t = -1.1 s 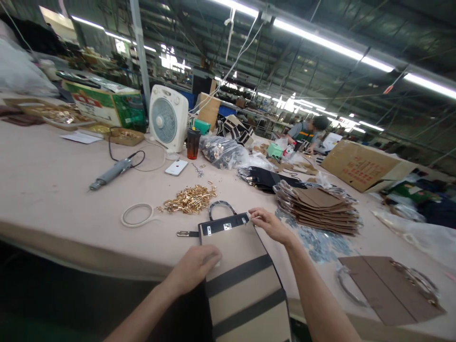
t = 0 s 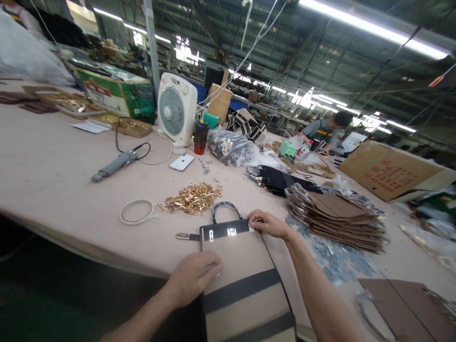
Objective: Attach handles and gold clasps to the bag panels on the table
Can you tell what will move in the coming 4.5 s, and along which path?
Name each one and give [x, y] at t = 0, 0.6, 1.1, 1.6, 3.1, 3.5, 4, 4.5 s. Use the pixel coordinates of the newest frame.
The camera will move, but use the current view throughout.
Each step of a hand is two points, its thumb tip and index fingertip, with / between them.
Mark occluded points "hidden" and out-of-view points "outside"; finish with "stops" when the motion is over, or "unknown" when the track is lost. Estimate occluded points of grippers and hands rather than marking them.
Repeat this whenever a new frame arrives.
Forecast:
small piece of tape: [251, 225] [248, 226] [249, 228] [248, 231] stops
short strip of tape: [218, 274] [217, 273] [216, 271] [212, 260] [209, 272] [209, 270] hidden hidden
left hand: [221, 267]/[221, 274] [220, 267]/[221, 274] [219, 264]/[220, 272] [212, 258]/[217, 251] [213, 273]/[217, 275] [210, 268]/[211, 274] [216, 269]/[219, 273] [217, 262]/[217, 271]
right hand: [249, 225]/[251, 228] [248, 229]/[249, 228] [244, 224]/[245, 223] [251, 221]/[248, 219] [215, 272]/[211, 273] [215, 272]/[212, 276] [240, 232]/[238, 233] [231, 231]/[230, 235]

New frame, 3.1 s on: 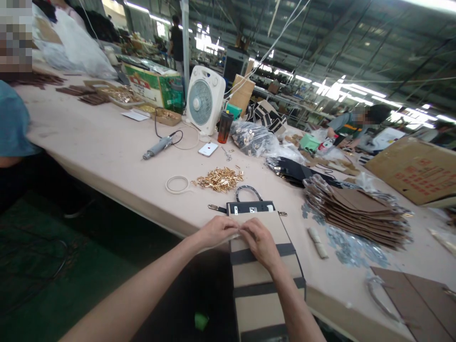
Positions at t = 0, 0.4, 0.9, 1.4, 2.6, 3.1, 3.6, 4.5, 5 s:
short strip of tape: [237, 231] [238, 229] hidden hidden hidden hidden [237, 224] [235, 229] [241, 217]
left hand: [241, 232]/[243, 235] [238, 228]/[238, 233] [243, 229]/[244, 233] [244, 225]/[242, 232] [243, 224]/[243, 231] [241, 222]/[243, 219] [240, 227]/[241, 208] [240, 224]/[238, 233] [239, 221]/[238, 230]
right hand: [242, 231]/[239, 232] [243, 231]/[240, 234] [263, 206]/[260, 207] [254, 206]/[252, 209] [253, 203]/[250, 199] [260, 202]/[256, 198] [244, 226]/[239, 218] [242, 225]/[240, 229] [249, 218]/[246, 218]

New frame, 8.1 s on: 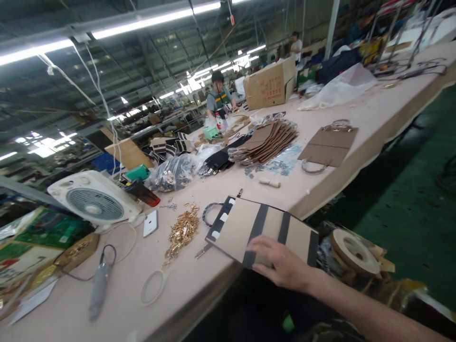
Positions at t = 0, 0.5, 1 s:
beige and black striped bag panel: [260, 234] [264, 233] [280, 211]
right hand: [256, 269]/[244, 252] [256, 272]/[247, 237] [325, 201]/[309, 191]

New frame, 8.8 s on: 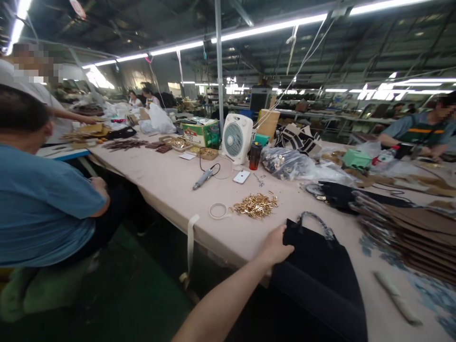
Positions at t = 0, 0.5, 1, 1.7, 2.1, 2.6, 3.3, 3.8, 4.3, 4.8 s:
black bag panel with handles: [317, 285] [313, 280] [316, 282] [318, 283] [318, 283] [318, 283] [318, 283] [318, 283] [306, 269] [308, 288]
small gold clasp: hidden hidden [262, 214] [275, 233] [283, 247] [298, 267] [309, 273] [318, 263] [319, 263] [304, 231]
left hand: [296, 251]/[295, 231] [273, 258]/[279, 254] [269, 260]/[277, 257] [272, 245]/[271, 233] [282, 250]/[284, 244] [295, 272]/[299, 261] [307, 276]/[307, 270] [311, 263]/[311, 253] [305, 224]/[298, 222] [285, 224]/[286, 229]

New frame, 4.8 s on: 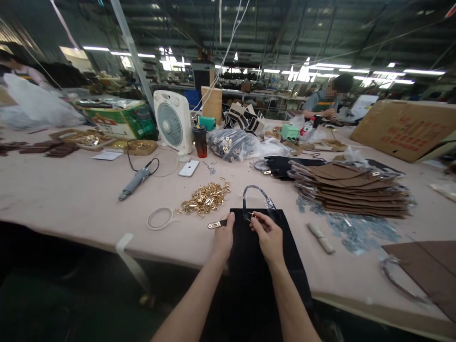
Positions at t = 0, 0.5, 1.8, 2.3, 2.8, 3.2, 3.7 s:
black bag panel with handles: [262, 266] [266, 269] [274, 258] [277, 266] [281, 275] [270, 277] hidden
small gold clasp: [252, 216] [243, 221] [233, 218] hidden hidden hidden hidden
left hand: [234, 214]/[237, 217] [232, 217]/[236, 218] [239, 224]/[237, 210] unknown
right hand: [254, 220]/[254, 215] [244, 226]/[243, 222] [232, 211]/[232, 208] [194, 217]/[196, 215] [215, 212]/[218, 206] [294, 227]/[291, 224] [297, 230]/[297, 228]

